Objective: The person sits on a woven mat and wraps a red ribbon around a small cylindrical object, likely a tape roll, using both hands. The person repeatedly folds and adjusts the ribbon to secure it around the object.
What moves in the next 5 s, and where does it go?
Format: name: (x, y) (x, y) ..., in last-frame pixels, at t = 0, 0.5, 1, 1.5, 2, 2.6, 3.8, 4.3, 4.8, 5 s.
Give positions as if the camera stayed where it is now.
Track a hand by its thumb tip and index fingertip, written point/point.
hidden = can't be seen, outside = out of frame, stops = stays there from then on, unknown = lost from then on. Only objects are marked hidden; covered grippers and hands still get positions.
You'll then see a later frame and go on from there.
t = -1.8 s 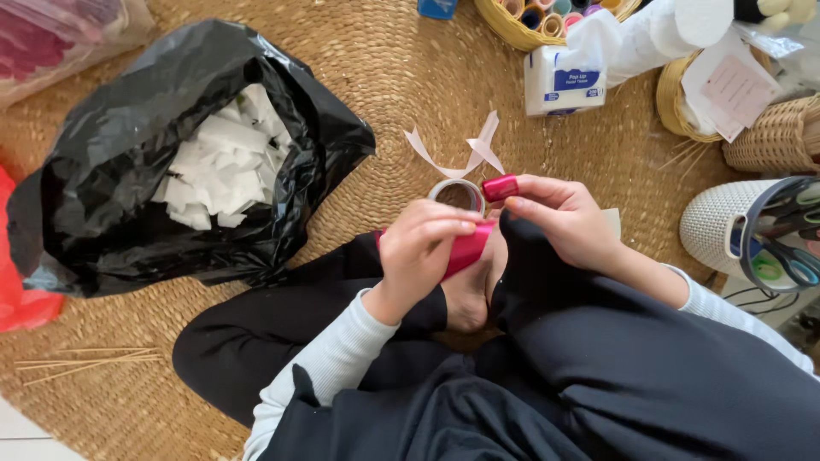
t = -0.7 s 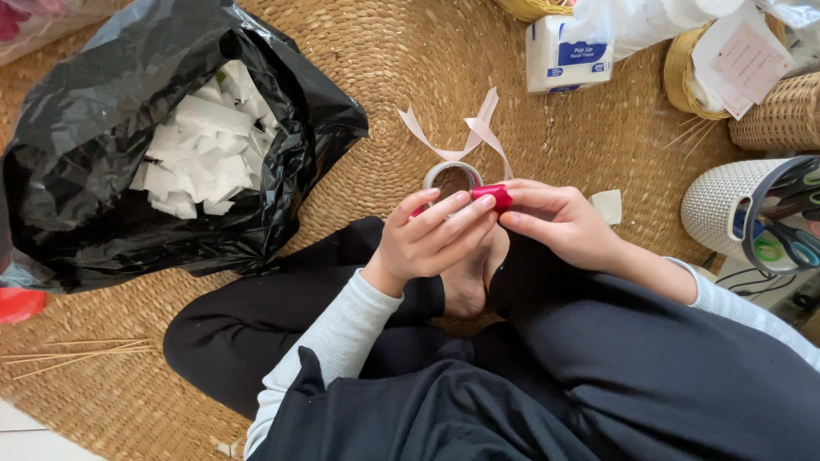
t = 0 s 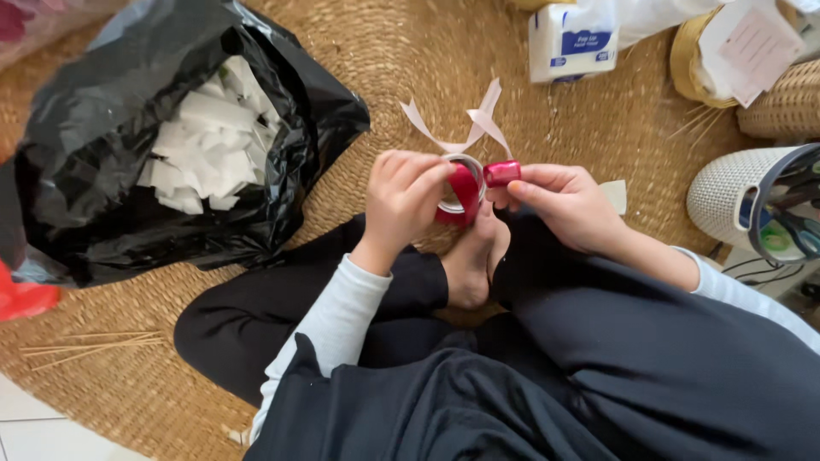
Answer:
red satin ribbon: (487, 179) (482, 185) (487, 193) (489, 194) (484, 202) (474, 201) (527, 181) (524, 180) (509, 190) (507, 188)
left hand: (444, 174)/(453, 168) (478, 202)/(478, 179) (473, 196)/(480, 187) (485, 205)/(484, 197) (477, 202)/(472, 201) (451, 182)/(449, 185) (425, 170)/(424, 162) (452, 140)/(458, 131) (499, 213)/(506, 199) (503, 215)/(506, 188)
right hand: (511, 188)/(496, 184) (497, 210)/(489, 196) (497, 209)/(487, 206) (492, 214)/(487, 211) (489, 220)/(485, 220) (484, 231)/(479, 232) (525, 201)/(515, 189) (520, 197)/(513, 185) (510, 199)/(510, 199) (509, 196)/(511, 204)

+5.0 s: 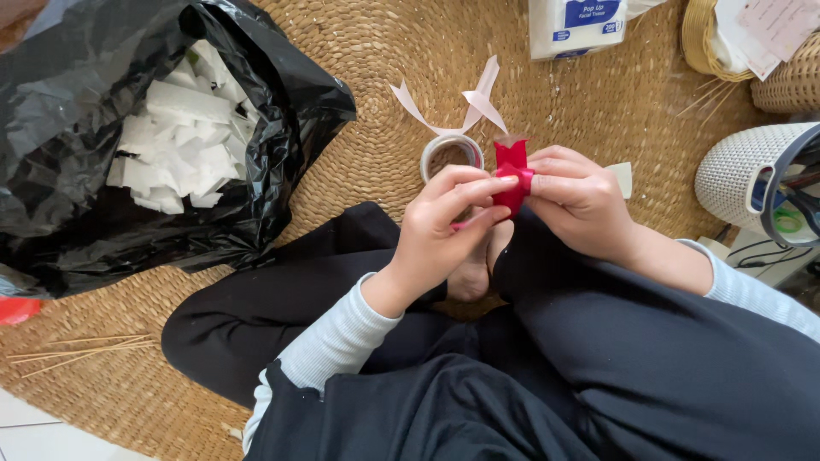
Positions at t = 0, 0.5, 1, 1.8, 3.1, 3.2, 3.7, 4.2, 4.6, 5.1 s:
red satin ribbon: (512, 177) (509, 178) (506, 181) (497, 202) (476, 193) (469, 193) (448, 201) (458, 201) (479, 219) (484, 220)
left hand: (508, 209)/(512, 180) (490, 212)/(511, 196) (488, 218)/(506, 202) (472, 198)/(500, 182) (452, 187)/(471, 176) (447, 180)/(465, 171) (435, 162)/(434, 146) (464, 188)/(464, 180) (472, 204)/(486, 213) (473, 205)/(493, 217)
right hand: (514, 185)/(516, 194) (506, 193)/(510, 201) (504, 196)/(510, 204) (501, 203)/(493, 198) (488, 188)/(482, 165) (500, 180)/(493, 156) (466, 233)/(460, 224) (491, 194)/(476, 214) (496, 190)/(480, 188) (506, 175)/(497, 168)

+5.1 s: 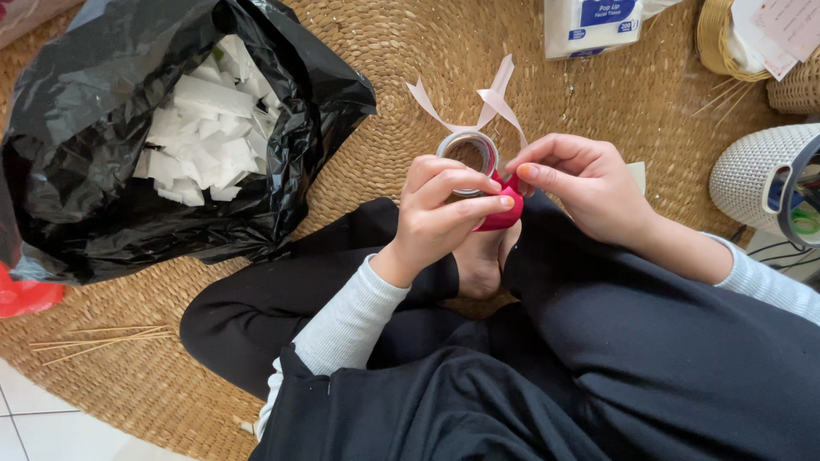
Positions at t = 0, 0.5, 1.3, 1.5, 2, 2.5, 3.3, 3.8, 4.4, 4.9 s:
red satin ribbon: (501, 211) (486, 201) (496, 183) (503, 177) (481, 188) (488, 178) (497, 170) (490, 171) (490, 161) (474, 171)
left hand: (492, 195)/(511, 207) (476, 193)/(499, 193) (460, 159)/(451, 154) (472, 163)/(472, 176) (475, 169)/(447, 134) (489, 187)/(470, 143) (481, 177)/(477, 145) (488, 179)/(458, 145) (496, 183)/(457, 157) (483, 175)/(450, 154)
right hand: (522, 168)/(513, 162) (529, 172)/(526, 170) (517, 191)/(518, 185) (521, 189)/(524, 180) (499, 201)/(500, 199) (498, 189)/(496, 184) (505, 173)/(503, 164) (496, 187)/(498, 181) (496, 185)/(500, 182) (496, 195)/(504, 164)

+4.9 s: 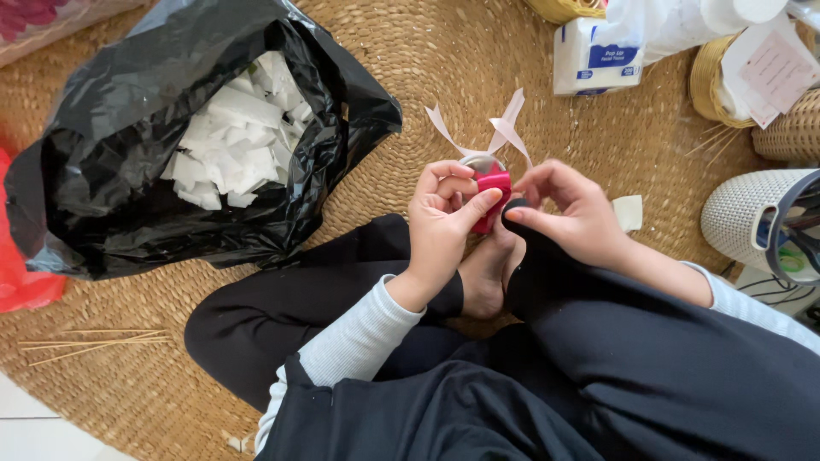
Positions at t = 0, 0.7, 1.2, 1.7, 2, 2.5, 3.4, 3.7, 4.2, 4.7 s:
red satin ribbon: (492, 190) (515, 202) (532, 218) (531, 213) (525, 207) (502, 194) (497, 191) (501, 194) (509, 196) (499, 200)
left hand: (501, 194)/(470, 173) (530, 225)/(511, 205) (534, 237)/(524, 225) (535, 230)/(518, 216) (528, 221)/(510, 206) (509, 198)/(499, 173) (495, 182)/(476, 156) (503, 187)/(486, 158) (522, 210)/(503, 164) (500, 200)/(486, 169)
right hand: (510, 214)/(519, 186) (539, 183)/(516, 185) (530, 203)/(521, 185) (527, 198)/(528, 185) (527, 193)/(529, 184) (519, 207)/(541, 140) (507, 209)/(504, 194) (500, 208)/(498, 205) (503, 203)/(505, 205) (498, 220)/(489, 216)

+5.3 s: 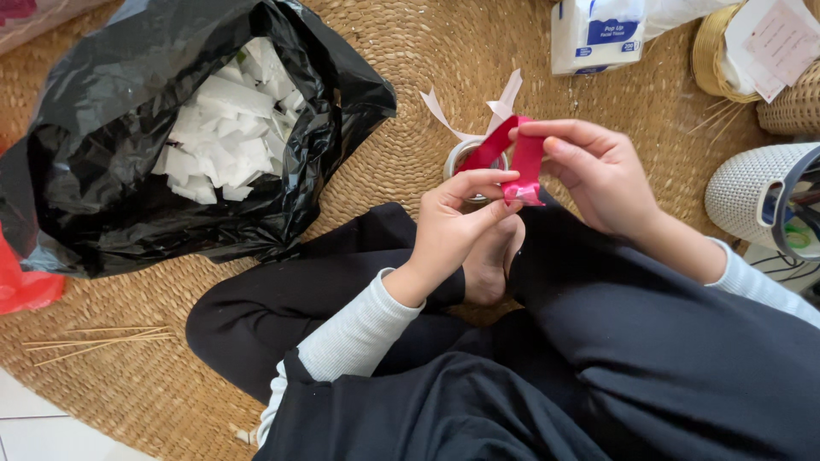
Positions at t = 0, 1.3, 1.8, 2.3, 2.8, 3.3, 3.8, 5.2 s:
red satin ribbon: (521, 160) (495, 152) (488, 154) (499, 157) (499, 161) (491, 160) (486, 168) (495, 171)
left hand: (524, 202)/(514, 168) (504, 187)/(493, 159) (499, 183)/(475, 165) (507, 186)/(502, 162) (511, 191)/(504, 169) (512, 191)/(509, 185) (506, 198)/(513, 198) (503, 203)/(512, 191)
right hand: (544, 144)/(524, 125) (523, 186)/(527, 168) (529, 180)/(532, 181) (533, 176)/(539, 143) (527, 177)/(525, 171) (524, 192)/(525, 183) (537, 186)/(540, 185) (567, 132)/(572, 132)

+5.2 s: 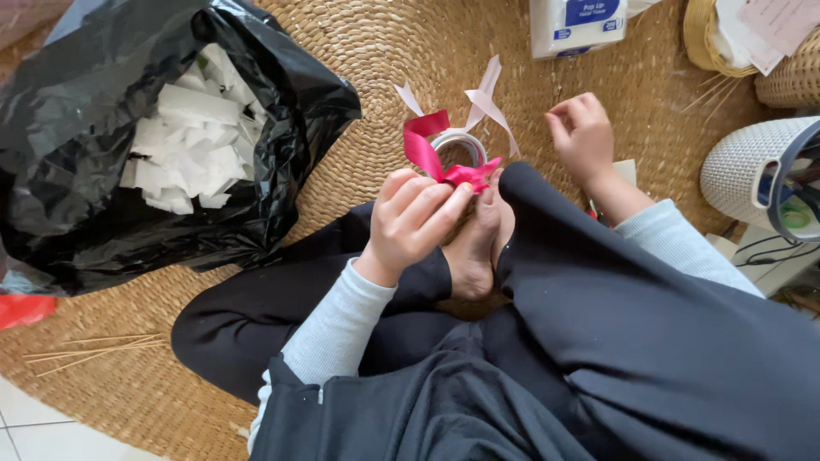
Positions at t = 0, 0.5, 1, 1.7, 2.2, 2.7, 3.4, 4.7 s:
red satin ribbon: (451, 172) (452, 170) (452, 163) (464, 162) (467, 157) (476, 170) (465, 182) (465, 166)
left hand: (460, 205)/(471, 190) (461, 206)/(477, 196) (456, 187)/(430, 164) (454, 182)/(426, 149) (453, 178)/(430, 156) (479, 206)/(465, 188) (464, 192)/(453, 180) (466, 176)/(458, 172)
right hand: (549, 115)/(554, 115) (539, 155)/(542, 126) (479, 211)/(470, 193) (473, 197)/(472, 188) (492, 176)/(479, 188) (500, 162)/(499, 154) (488, 183)/(483, 172) (477, 181)/(485, 154)

